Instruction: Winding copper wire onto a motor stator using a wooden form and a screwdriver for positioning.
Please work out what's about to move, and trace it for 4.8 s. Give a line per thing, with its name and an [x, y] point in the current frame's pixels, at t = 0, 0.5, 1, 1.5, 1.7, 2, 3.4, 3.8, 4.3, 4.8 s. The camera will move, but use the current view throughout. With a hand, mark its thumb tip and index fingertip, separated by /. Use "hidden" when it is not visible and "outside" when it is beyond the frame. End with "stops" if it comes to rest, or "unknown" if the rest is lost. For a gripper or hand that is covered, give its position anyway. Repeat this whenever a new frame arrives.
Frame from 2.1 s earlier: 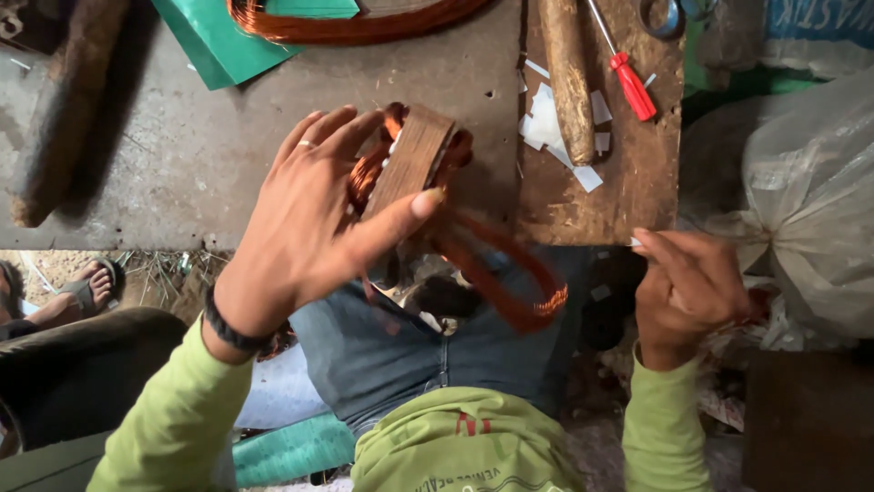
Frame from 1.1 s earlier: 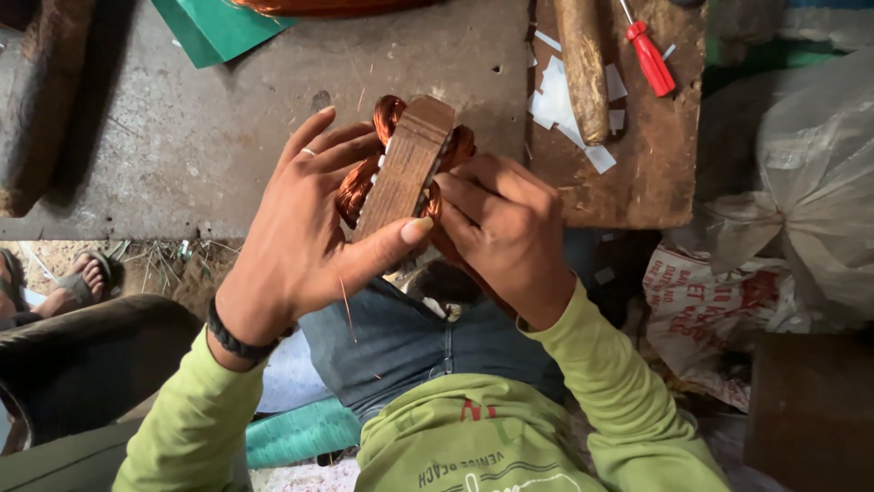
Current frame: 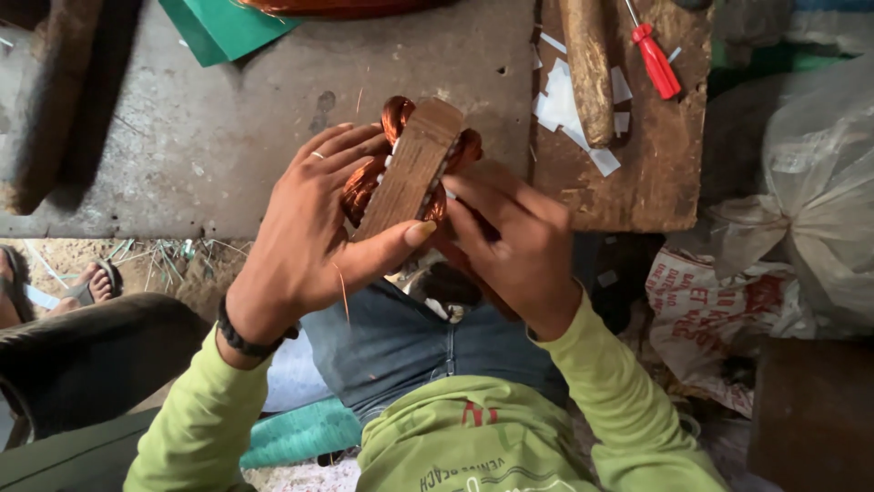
motor stator with copper windings: [411, 169] [412, 171] [411, 174] [401, 161] [422, 140] [444, 138] [418, 177] [413, 192] stops
copper wire coil loop: [467, 268] [470, 272] [476, 271] [478, 276] [492, 279] [491, 282] [539, 239] [551, 233] [566, 229] [563, 226]
left hand: [421, 240]/[397, 159] [422, 242]/[400, 153] [419, 245]/[401, 139] [425, 215]/[391, 126] [447, 179]/[378, 73] [481, 166]/[387, 29] [413, 213]/[376, 158] [124, 261]/[107, 172] [427, 179]/[484, 110] [427, 170]/[481, 100]
right hand: [452, 198]/[454, 177] [451, 194]/[454, 179] [443, 178]/[489, 160] [442, 183]/[495, 148] [467, 210]/[471, 172] [461, 226]/[450, 195] [634, 258]/[619, 283] [649, 243]/[632, 268] [666, 241]/[652, 268] [674, 239]/[649, 262]

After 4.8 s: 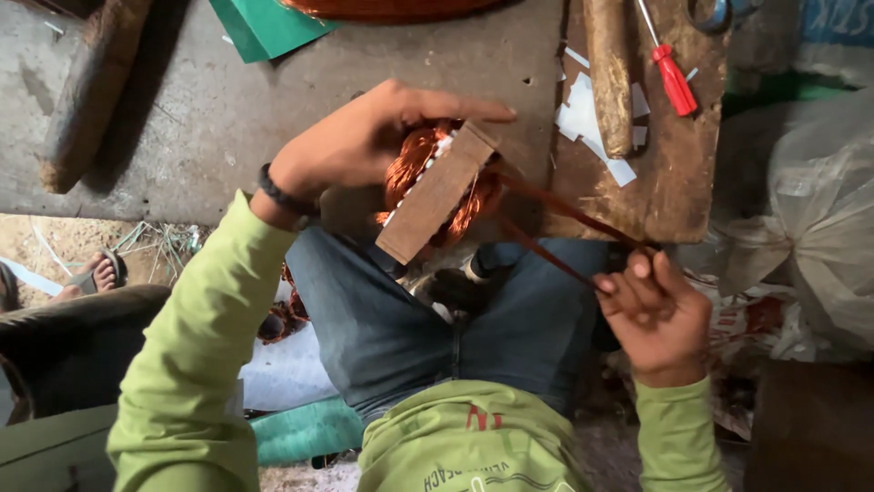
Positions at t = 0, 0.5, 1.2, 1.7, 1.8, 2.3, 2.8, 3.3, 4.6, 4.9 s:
motor stator with copper windings: [436, 193] [437, 186] [431, 198] [431, 198] [431, 198] [431, 198] [431, 198] [431, 198] [443, 211] [439, 209]
copper wire coil loop: [567, 232] [575, 212] [548, 268] [532, 262] [537, 264] [540, 238] [518, 216] [511, 224] [531, 239] [542, 201]
left hand: [448, 166]/[506, 103] [440, 158]/[493, 86] [522, 378]/[558, 370] [523, 309]/[530, 289] [519, 305]/[522, 281] [505, 268]/[519, 254] [480, 253]/[484, 214] [438, 360]/[313, 307] [403, 241]/[423, 239] [396, 241]/[402, 239]
right hand: [672, 251]/[647, 272] [697, 230]/[681, 255] [599, 380]/[592, 353] [548, 266]/[583, 280] [552, 259]/[582, 266] [539, 213]/[557, 220] [468, 244]/[477, 156] [471, 239]/[510, 142] [515, 301]/[499, 279] [527, 213]/[524, 187]

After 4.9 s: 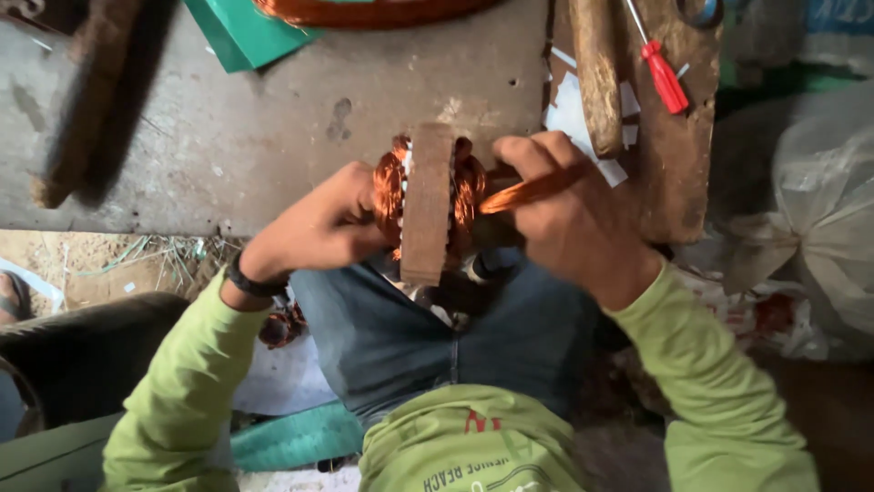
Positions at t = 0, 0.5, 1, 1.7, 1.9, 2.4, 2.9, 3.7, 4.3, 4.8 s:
copper wire coil loop: [533, 189] [534, 192] [535, 194] [529, 209] [529, 207] [529, 205] [532, 207] [534, 201] stops
left hand: [386, 237]/[392, 234] [387, 209]/[393, 197] [389, 192]/[400, 166] [371, 208]/[392, 179] [374, 202]/[398, 178] [379, 212]/[399, 182] [373, 218]/[381, 197] [391, 221]/[400, 188] [386, 217]/[401, 189] [385, 211]/[402, 188]
right hand: [519, 201]/[514, 175] [498, 209]/[528, 218] [492, 202]/[508, 212] [474, 221]/[486, 222] [479, 228]/[489, 224] [478, 227]/[486, 220] [490, 233]/[496, 234] [621, 234]/[621, 234] [572, 245]/[559, 240] [484, 228]/[493, 219]

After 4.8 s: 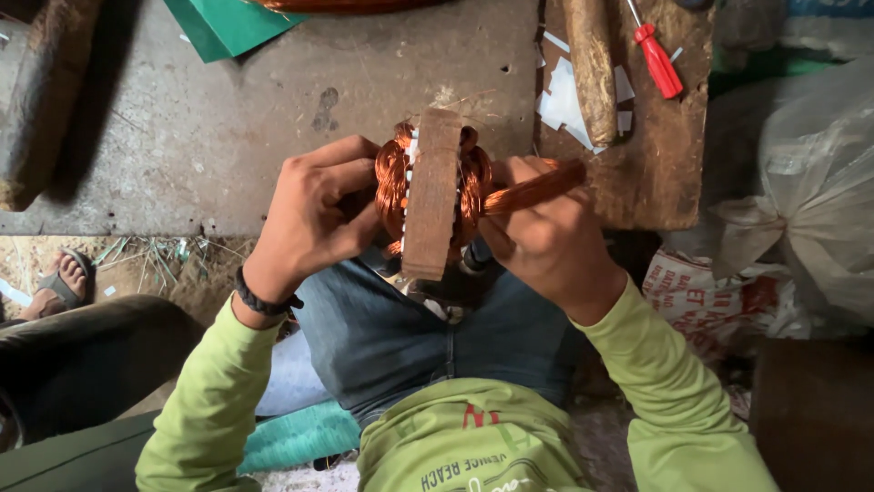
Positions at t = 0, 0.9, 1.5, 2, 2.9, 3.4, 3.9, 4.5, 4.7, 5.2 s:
motor stator with copper windings: [432, 193] [434, 190] [427, 166] [417, 166] [410, 170] [414, 171] [404, 183] [421, 168] [420, 143] [422, 157]
copper wire coil loop: [535, 187] [535, 188] [512, 130] [484, 152] [449, 275] [454, 278] [449, 277] [463, 277] [480, 255] [471, 279]
left hand: [380, 200]/[397, 176] [383, 201]/[391, 176] [388, 182]/[405, 183] [384, 171]/[397, 176] [375, 164]/[399, 141] [371, 170]/[403, 143] [389, 170]/[394, 147] [384, 169]/[379, 162] [398, 153]/[392, 131] [370, 160]/[403, 132]
right hand: [482, 216]/[491, 207] [482, 238]/[484, 226] [436, 195]/[426, 191] [510, 185]/[496, 112] [470, 210]/[471, 206] [465, 220]/[483, 218] [467, 223]/[476, 207] [466, 199]/[469, 181] [461, 176]/[467, 155] [462, 192]/[478, 183]

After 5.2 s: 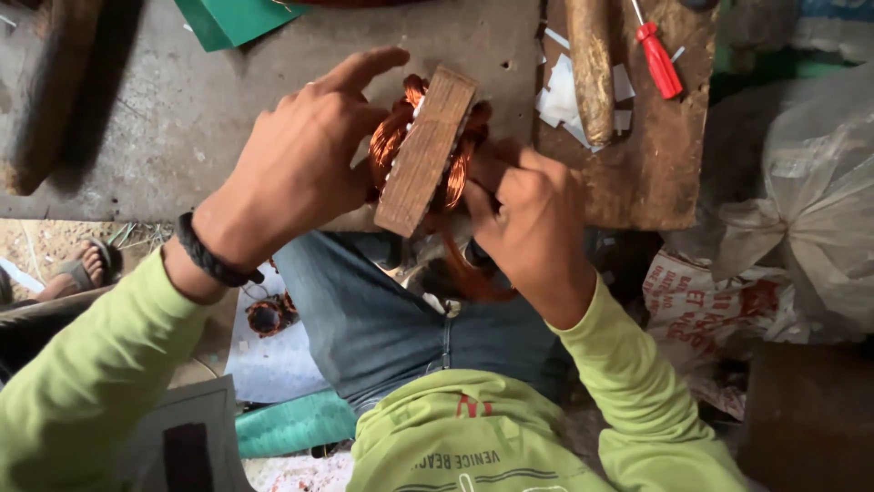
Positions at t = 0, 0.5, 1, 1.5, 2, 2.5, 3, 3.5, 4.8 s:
copper wire coil loop: [472, 273] [474, 269] [474, 269] [474, 272] [477, 269] [479, 265] [482, 270] [497, 264] [497, 260]
left hand: [374, 152]/[407, 125] [395, 146]/[397, 132] [397, 148]/[406, 127] [395, 156]/[405, 137] [396, 152]/[402, 136] [395, 144]/[413, 117] [382, 141]/[405, 122] [376, 146]/[359, 142] [369, 154]/[393, 142]
right hand: [465, 187]/[481, 178] [464, 194]/[477, 162] [466, 181]/[469, 158] [470, 185]/[479, 162] [472, 178]/[479, 162] [481, 191]/[485, 174] [443, 222]/[453, 183] [491, 184]/[516, 174] [493, 190]/[489, 155]

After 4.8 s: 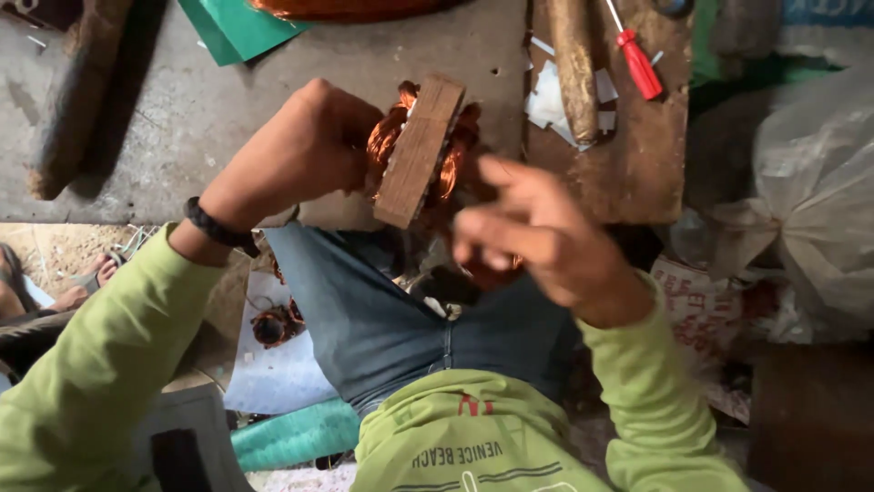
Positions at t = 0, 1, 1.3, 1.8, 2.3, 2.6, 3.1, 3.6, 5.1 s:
motor stator with copper windings: [419, 150] [418, 185] [428, 187] [419, 185] [425, 187] [420, 187] [414, 189] [420, 192] [408, 180]
copper wire coil loop: [492, 260] [520, 164] [524, 154] [518, 156] [527, 150] [523, 152] [523, 157] [526, 158] [493, 183]
left hand: [370, 162]/[392, 150] [408, 181]/[394, 136] [403, 184]/[402, 138] [404, 177]/[398, 142] [401, 180]/[392, 145] [386, 196]/[381, 175] [371, 221]/[362, 204] [381, 235]/[382, 213] [390, 241]/[378, 206]
right hand: [486, 193]/[483, 161] [568, 120]/[540, 115] [549, 109]/[550, 170] [521, 176]/[527, 176] [479, 205]/[479, 196] [474, 203]/[476, 193] [473, 192]/[471, 182] [478, 208]/[476, 202] [506, 196]/[491, 191]

